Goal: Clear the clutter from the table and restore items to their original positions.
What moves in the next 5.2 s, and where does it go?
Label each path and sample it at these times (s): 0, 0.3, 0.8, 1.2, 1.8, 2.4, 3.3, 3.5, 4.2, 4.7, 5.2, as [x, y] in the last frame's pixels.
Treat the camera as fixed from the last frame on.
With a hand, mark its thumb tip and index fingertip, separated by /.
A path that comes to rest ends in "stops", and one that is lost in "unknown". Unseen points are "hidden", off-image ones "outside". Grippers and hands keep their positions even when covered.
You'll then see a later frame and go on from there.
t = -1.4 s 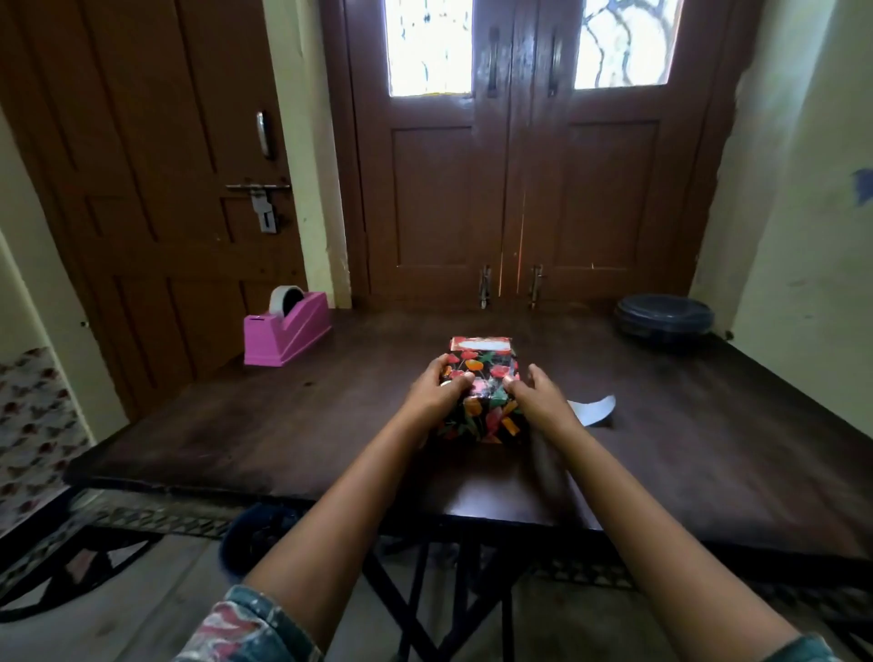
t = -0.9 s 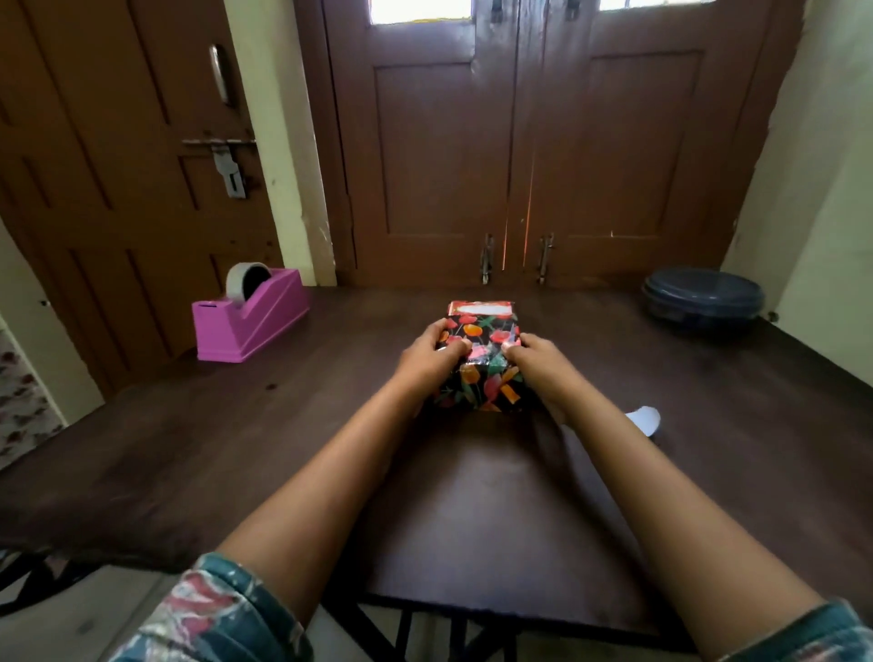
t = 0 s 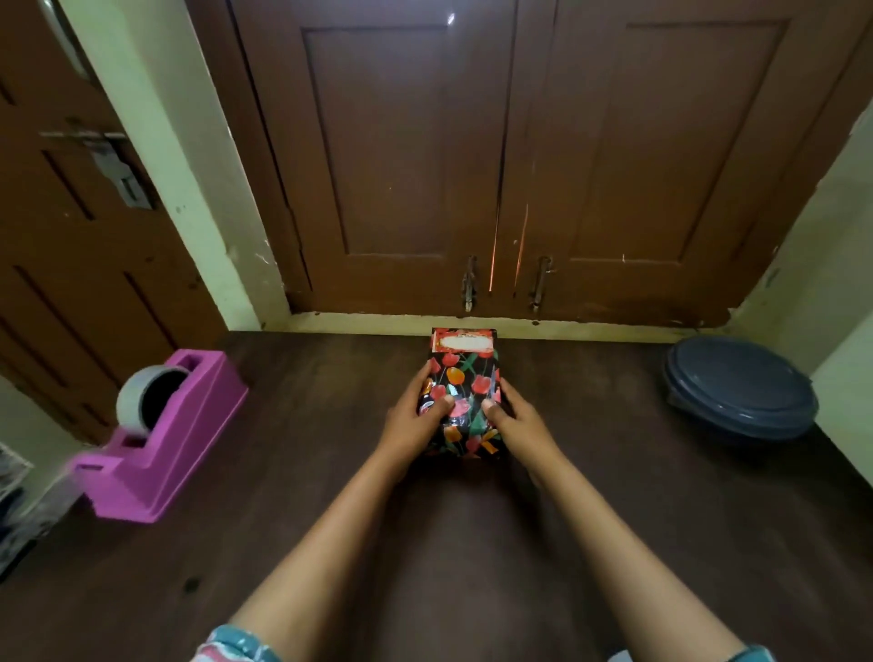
white paper scrap: [619, 658] [619, 658] [619, 658] [619, 658] [580, 576] [272, 577] outside outside outside [135, 570] hidden
left hand: [460, 395]/[436, 356] [455, 391]/[433, 354] [435, 470]/[415, 433] outside/[610, 614] [569, 591]/[573, 607] [242, 605]/[261, 601] outside outside outside [121, 563]/[128, 562] [209, 573]/[211, 573]
right hand: [480, 398]/[486, 373] [480, 391]/[487, 363] [550, 493]/[557, 460] outside/[718, 614] [669, 635]/[673, 572] [361, 562]/[362, 503] outside outside outside [137, 587]/[171, 576] [194, 599]/[218, 586]

